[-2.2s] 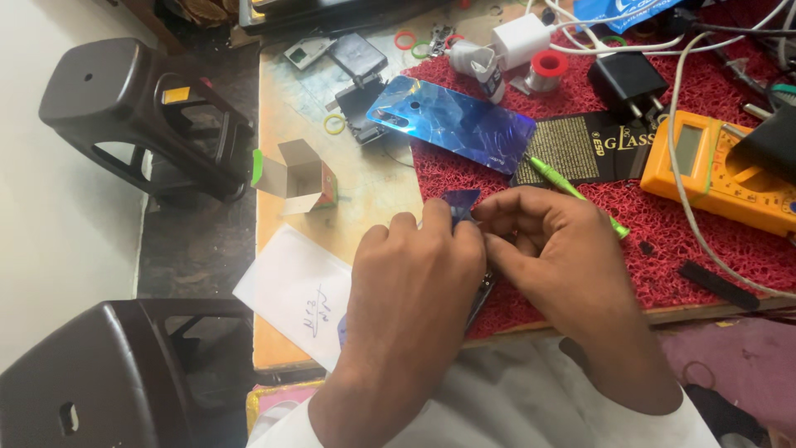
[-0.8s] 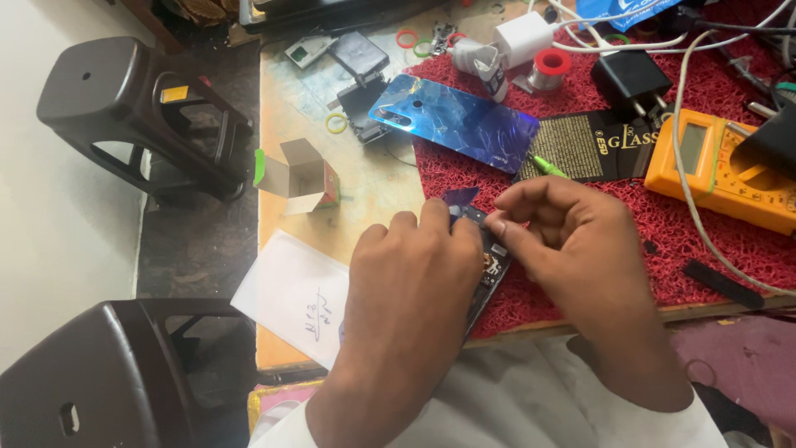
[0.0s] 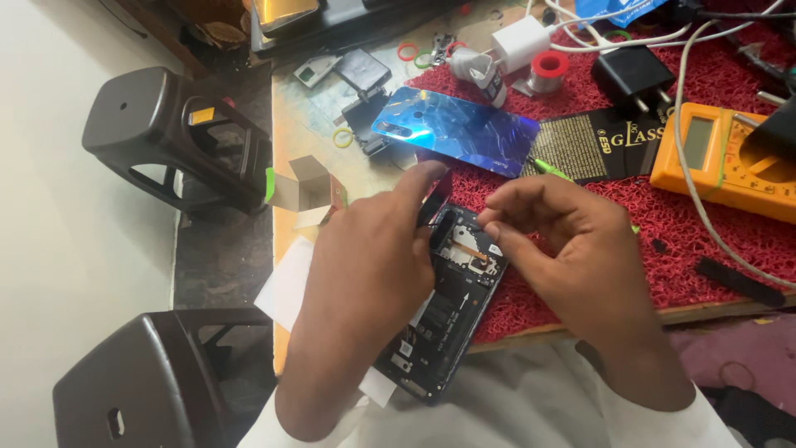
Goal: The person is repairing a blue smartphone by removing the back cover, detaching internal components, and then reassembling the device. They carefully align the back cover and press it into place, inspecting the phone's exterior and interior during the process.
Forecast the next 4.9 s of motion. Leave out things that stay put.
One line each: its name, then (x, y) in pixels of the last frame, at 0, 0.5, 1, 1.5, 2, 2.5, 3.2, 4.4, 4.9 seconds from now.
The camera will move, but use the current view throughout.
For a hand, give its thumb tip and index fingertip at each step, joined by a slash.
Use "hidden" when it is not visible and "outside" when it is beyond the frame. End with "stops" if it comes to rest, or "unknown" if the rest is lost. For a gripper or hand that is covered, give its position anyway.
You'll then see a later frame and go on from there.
intact blue-purple back cover: (429, 214) (415, 212) (412, 211) (425, 217) (440, 220) (434, 207) (430, 198) (442, 191) (444, 196)
left hand: (422, 238)/(432, 167) (420, 237)/(426, 149) (409, 243)/(417, 148) (425, 241)/(431, 183) (425, 240)/(444, 198) (429, 230)/(439, 139) (436, 212)/(444, 150) (423, 228)/(435, 166) (416, 232)/(438, 173)
right hand: (491, 229)/(490, 202) (461, 219)/(458, 196) (464, 222)/(463, 196) (476, 218)/(478, 195) (495, 209)/(502, 191) (468, 227)/(476, 202) (459, 216)/(470, 192) (447, 219)/(455, 209) (437, 215)/(469, 164)

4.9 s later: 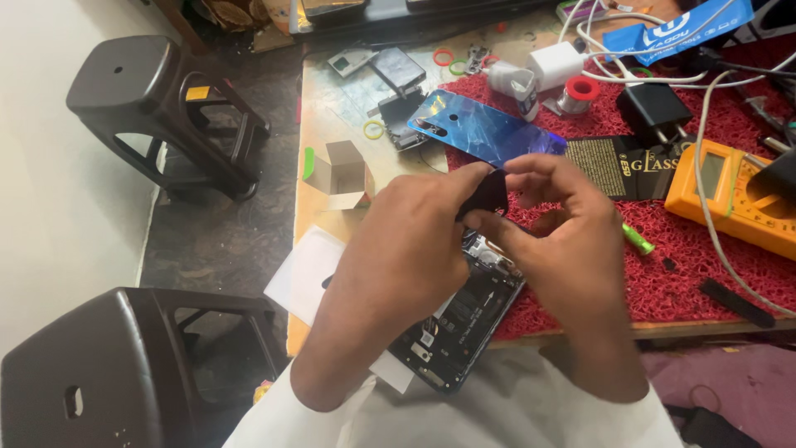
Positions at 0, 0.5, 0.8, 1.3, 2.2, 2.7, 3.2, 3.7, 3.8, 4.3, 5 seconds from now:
blue smartphone body: (460, 307) (460, 307) (460, 307) (460, 307) (460, 307) (460, 307) (460, 307) (484, 293) (492, 292) (502, 270) (465, 313)
intact blue-purple back cover: (483, 199) (476, 201) (474, 201) (476, 206) (472, 205) (470, 204) (473, 204) (489, 209) (492, 210) (484, 246) (447, 268)
left hand: (454, 229)/(483, 176) (465, 218)/(494, 174) (465, 223)/(489, 183) (457, 225)/(482, 180) (461, 222)/(480, 185) (453, 218)/(476, 182) (447, 226)/(472, 189) (455, 250)/(466, 190) (460, 263)/(471, 200) (473, 266)/(468, 213) (467, 301)/(426, 208)
right hand: (471, 216)/(506, 173) (482, 222)/(484, 192) (479, 225)/(479, 192) (492, 235)/(477, 194) (467, 231)/(470, 200) (471, 238)/(470, 200) (459, 233)/(465, 201) (525, 258)/(524, 224) (523, 262)/(523, 235) (550, 267)/(540, 242) (538, 277)/(539, 250)

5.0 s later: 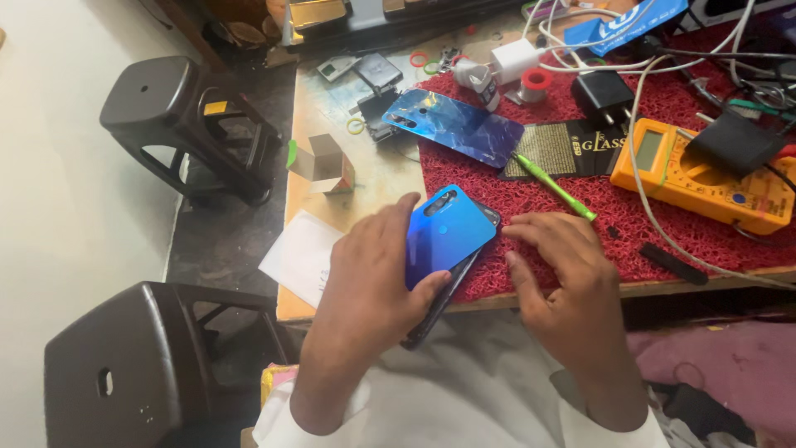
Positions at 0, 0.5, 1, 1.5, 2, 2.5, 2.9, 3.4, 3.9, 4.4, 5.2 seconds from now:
blue smartphone body: (445, 289) (445, 260) (448, 266) (420, 280) (401, 288) (395, 277) (398, 274) (406, 269) (402, 277) (404, 269) (449, 271)
intact blue-purple back cover: (429, 249) (446, 256) (449, 261) (425, 277) (410, 285) (408, 274) (412, 272) (419, 267) (415, 272) (419, 263) (463, 264)
left hand: (447, 278)/(409, 195) (468, 286)/(422, 206) (469, 286)/(415, 214) (421, 356)/(371, 287) (408, 372)/(364, 301) (437, 348)/(410, 269) (443, 330)/(412, 255) (439, 321)/(408, 253) (437, 311)/(399, 231) (443, 303)/(393, 206) (425, 269)/(408, 215)
right hand: (511, 255)/(511, 230) (507, 255)/(512, 222) (494, 271)/(492, 235) (484, 274)/(487, 244) (456, 290)/(445, 243) (447, 291)/(442, 233) (452, 294)/(443, 235) (466, 287)/(460, 241) (473, 273)/(462, 238) (500, 350)/(500, 345) (502, 321)/(493, 303)

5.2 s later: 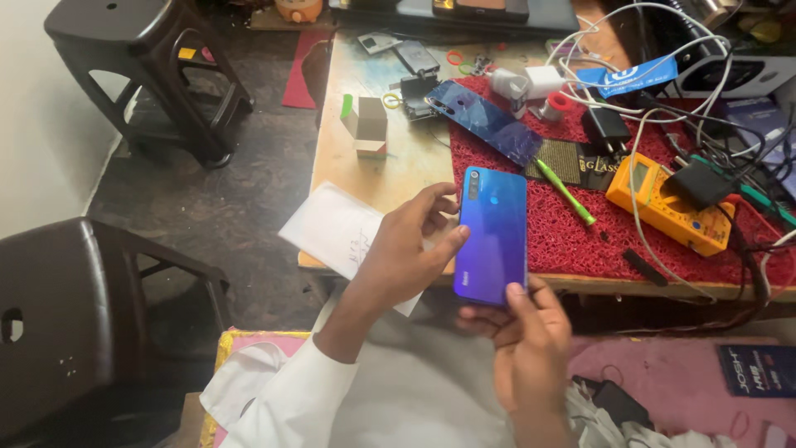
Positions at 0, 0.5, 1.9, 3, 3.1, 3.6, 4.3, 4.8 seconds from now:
blue smartphone body: (491, 236) (505, 218) (493, 213) (510, 193) (510, 194) (505, 192) (502, 193) (497, 209)
intact blue-purple back cover: (491, 236) (505, 218) (493, 213) (510, 193) (510, 194) (505, 192) (502, 193) (497, 211)
left hand: (466, 234)/(453, 188) (462, 159)/(475, 182) (449, 177)/(462, 176) (439, 169)/(459, 159) (438, 172)/(457, 158) (439, 177)/(462, 155) (440, 168)/(446, 137) (471, 202)/(465, 183)
right hand: (514, 287)/(504, 274) (579, 208)/(558, 199) (547, 184)/(537, 178) (538, 196)/(567, 154) (538, 197)/(563, 152) (518, 219)/(551, 146) (521, 214)/(557, 156) (535, 200)/(545, 180)

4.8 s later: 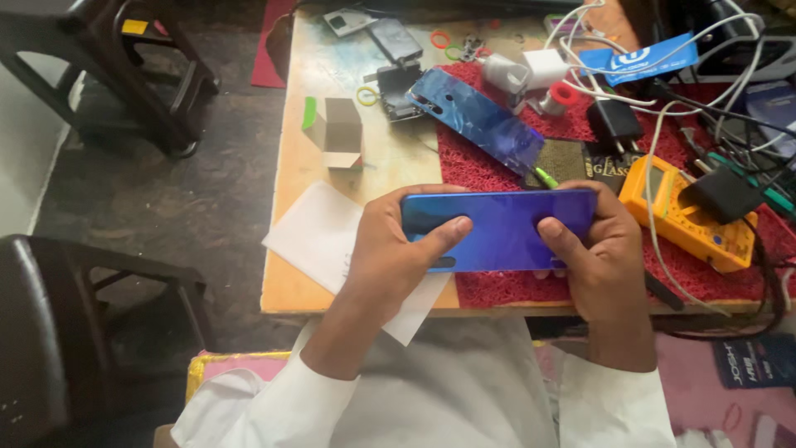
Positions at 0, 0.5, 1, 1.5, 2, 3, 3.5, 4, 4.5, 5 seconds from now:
blue smartphone body: (498, 230) (498, 231) (511, 236) (514, 229) (503, 230) (502, 225) (497, 226) (497, 221) (514, 236) (544, 299)
intact blue-purple back cover: (498, 233) (498, 233) (511, 243) (514, 236) (503, 230) (502, 223) (497, 224) (497, 221) (514, 241) (544, 305)
left hand: (467, 224)/(459, 197) (469, 224)/(465, 203) (475, 246)/(478, 219) (478, 237)/(481, 212) (477, 210)/(468, 158) (481, 208)/(484, 183) (477, 210)/(478, 186) (475, 205)/(467, 160) (485, 237)/(493, 203) (502, 309)/(518, 253)
right hand: (543, 219)/(553, 193) (549, 218)/(554, 202) (560, 245)/(579, 227) (560, 244)/(577, 229) (550, 214)/(539, 187) (533, 244)/(537, 182) (548, 252)/(534, 179) (559, 245)/(536, 192) (561, 255)/(561, 234) (596, 311)/(595, 293)

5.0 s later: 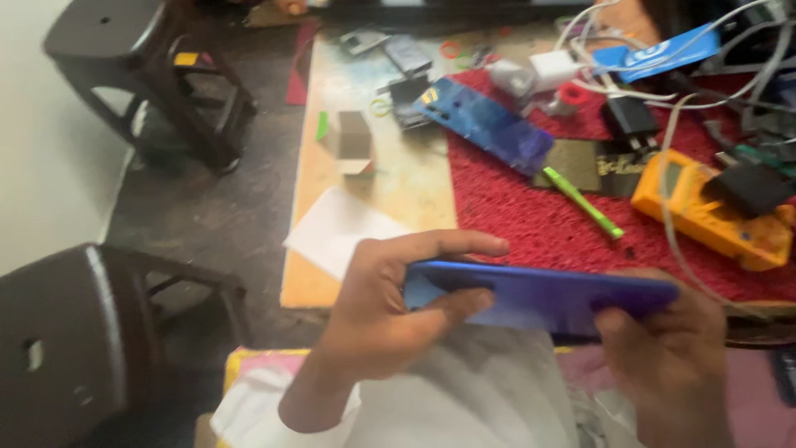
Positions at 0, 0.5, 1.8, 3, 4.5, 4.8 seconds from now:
blue smartphone body: (541, 296) outside (446, 442) (442, 432) outside outside
intact blue-purple back cover: (541, 302) outside (446, 442) (442, 432) outside outside
left hand: (485, 304)/(500, 249) outside/(434, 426) (431, 399)/(447, 421) (429, 399)/(440, 415) outside outside
right hand: (605, 310)/(605, 292) outside/(511, 446) outside/(460, 446) (478, 428)/(459, 444) outside outside

